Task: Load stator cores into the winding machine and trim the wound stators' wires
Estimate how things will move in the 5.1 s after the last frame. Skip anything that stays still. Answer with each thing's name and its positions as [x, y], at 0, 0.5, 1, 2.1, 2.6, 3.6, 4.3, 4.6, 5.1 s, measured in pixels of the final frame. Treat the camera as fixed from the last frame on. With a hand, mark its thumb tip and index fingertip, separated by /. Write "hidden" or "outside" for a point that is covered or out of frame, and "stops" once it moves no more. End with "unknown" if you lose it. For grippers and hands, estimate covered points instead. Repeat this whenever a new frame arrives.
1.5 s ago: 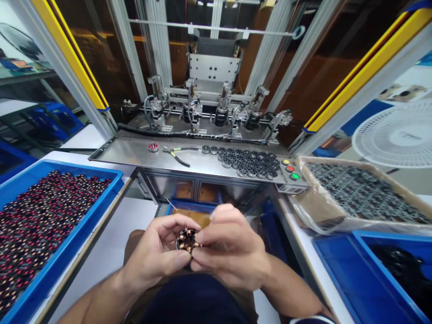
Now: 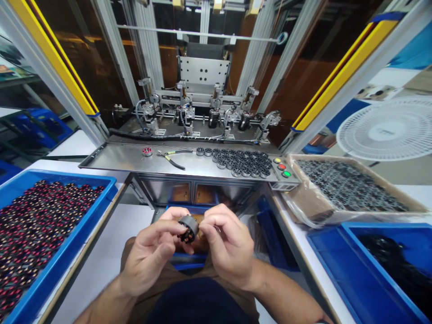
copper-wound stator: [188, 229] [191, 239] [195, 238] [192, 245] [192, 243] [186, 230] [189, 234] [191, 231] [184, 218]
left hand: [172, 245]/[183, 231] [188, 252]/[196, 236] [193, 254]/[185, 228] [187, 242]/[204, 250] [188, 252]/[196, 236] [182, 256]/[174, 220] [193, 253]/[179, 214] [191, 244]/[189, 221] [184, 233]/[177, 214]
right hand: [205, 224]/[201, 231] [205, 238]/[202, 242] [203, 223]/[204, 239] [206, 251]/[201, 251] [203, 255]/[201, 236] [208, 221]/[207, 231] [210, 221]/[208, 230] [210, 224]/[206, 232] [188, 236]/[191, 248]

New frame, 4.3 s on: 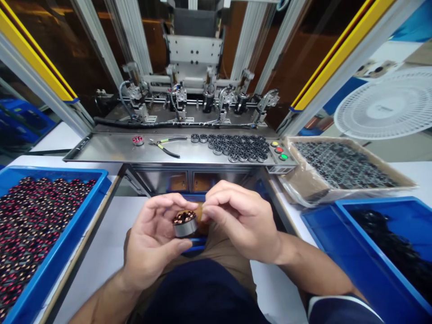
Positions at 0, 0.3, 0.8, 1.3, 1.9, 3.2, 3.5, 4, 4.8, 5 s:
copper-wound stator: [185, 222] [187, 219] [179, 206] [194, 218] [186, 216] [178, 232] [137, 232] [102, 218] [156, 212] [161, 215]
green and black wire cutters: [163, 144] [163, 144] [163, 144] [163, 144] [163, 144] [163, 144] [163, 144] [164, 145] [193, 242] [193, 241]
left hand: [190, 240]/[173, 202] [188, 232]/[184, 209] [180, 221]/[171, 202] [187, 235]/[166, 180] [188, 228]/[187, 202] [176, 237]/[186, 221] [141, 241]/[137, 220] [108, 230]/[94, 209] [160, 221]/[154, 198] [167, 224]/[161, 201]
right hand: [206, 207]/[205, 217] [206, 211]/[203, 219] [184, 224]/[189, 235] [191, 242]/[188, 212] [203, 221]/[202, 226] [193, 243]/[190, 237] [180, 193]/[179, 191] [166, 154]/[166, 143] [192, 264]/[183, 228] [195, 261]/[180, 224]

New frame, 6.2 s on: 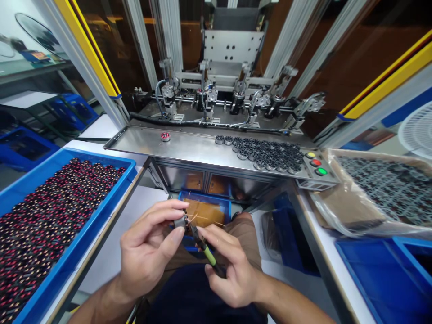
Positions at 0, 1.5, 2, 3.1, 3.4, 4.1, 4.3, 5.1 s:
copper-wound stator: [181, 223] [185, 224] [186, 222] [175, 221] [154, 223] [54, 274] [23, 250] hidden
green and black wire cutters: [207, 251] [223, 238] [220, 260] [216, 239] [209, 241] [192, 138] [191, 138] [190, 142]
left hand: [179, 227]/[183, 215] [185, 234]/[180, 213] [180, 230]/[189, 220] [174, 233]/[163, 212] [139, 225]/[158, 199] [53, 283]/[52, 252] [26, 255]/[17, 238] [117, 165]/[121, 157]
right hand: [212, 270]/[197, 231] [225, 254]/[212, 218] [237, 294]/[207, 246] [226, 261]/[205, 229] [224, 257]/[206, 241] [191, 146]/[191, 135] [190, 146]/[192, 136] [191, 146]/[193, 140]

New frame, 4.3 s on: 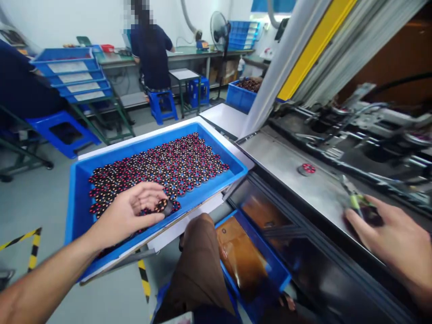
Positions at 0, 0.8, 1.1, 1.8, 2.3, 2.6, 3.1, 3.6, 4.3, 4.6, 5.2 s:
red-wound stator: [307, 169] [307, 169] [307, 169] [377, 250] hidden hidden outside outside outside outside outside
green and black wire cutters: [358, 202] [347, 204] [352, 209] outside outside stops
left hand: [165, 215]/[164, 191] [250, 177]/[254, 168] [331, 177]/[328, 169] outside unknown
right hand: [349, 212]/[355, 196] [347, 211]/[353, 203] [354, 217]/[364, 214] outside/[430, 246] unknown

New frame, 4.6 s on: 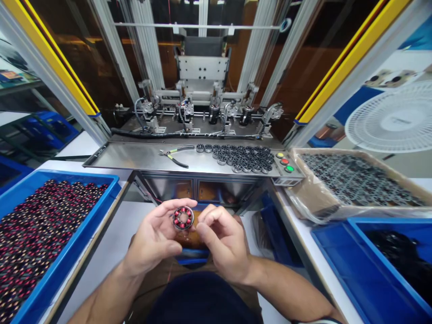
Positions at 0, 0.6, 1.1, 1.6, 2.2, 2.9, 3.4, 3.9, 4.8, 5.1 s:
red-wound stator: [183, 219] [180, 230] [179, 231] [177, 231] [175, 235] [175, 235] [183, 240] [180, 238] [180, 224] [181, 232]
left hand: [184, 243]/[188, 202] [189, 238]/[180, 215] [187, 240]/[179, 219] [187, 240]/[178, 216] [185, 245]/[182, 219] [183, 248]/[178, 219] [188, 259]/[197, 230] [189, 256]/[173, 227] [164, 238]/[179, 215] [153, 245]/[156, 227]
right hand: [200, 226]/[205, 234] [203, 215]/[199, 223] [201, 211]/[197, 219] [194, 232]/[194, 233] [196, 239]/[189, 229] [191, 256]/[190, 230] [190, 259]/[188, 257] [199, 251]/[194, 246] [197, 225]/[191, 233] [194, 224]/[190, 233]

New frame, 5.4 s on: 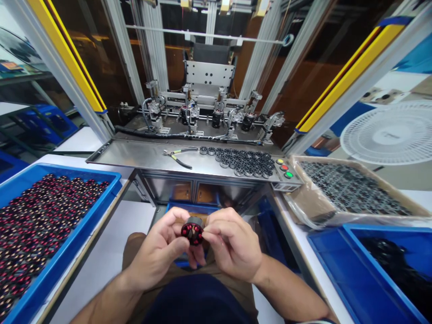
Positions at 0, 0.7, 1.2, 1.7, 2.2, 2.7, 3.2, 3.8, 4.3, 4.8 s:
red-wound stator: [192, 231] [194, 231] [192, 229] [192, 234] [192, 232] [194, 234] [198, 237] [194, 237] [198, 234] [199, 220]
left hand: [187, 240]/[193, 227] [194, 244]/[184, 221] [188, 242]/[178, 217] [191, 271]/[186, 216] [196, 252]/[199, 216] [199, 253]/[198, 218] [193, 215]/[213, 251] [187, 212]/[208, 242] [177, 220]/[191, 206] [201, 237]/[188, 209]
right hand: [209, 233]/[204, 238] [204, 217]/[205, 230] [203, 217]/[203, 232] [205, 230]/[202, 234] [209, 255]/[216, 219] [208, 242]/[203, 239] [210, 235]/[206, 237] [212, 230]/[208, 237] [215, 219]/[213, 229] [217, 211]/[217, 220]

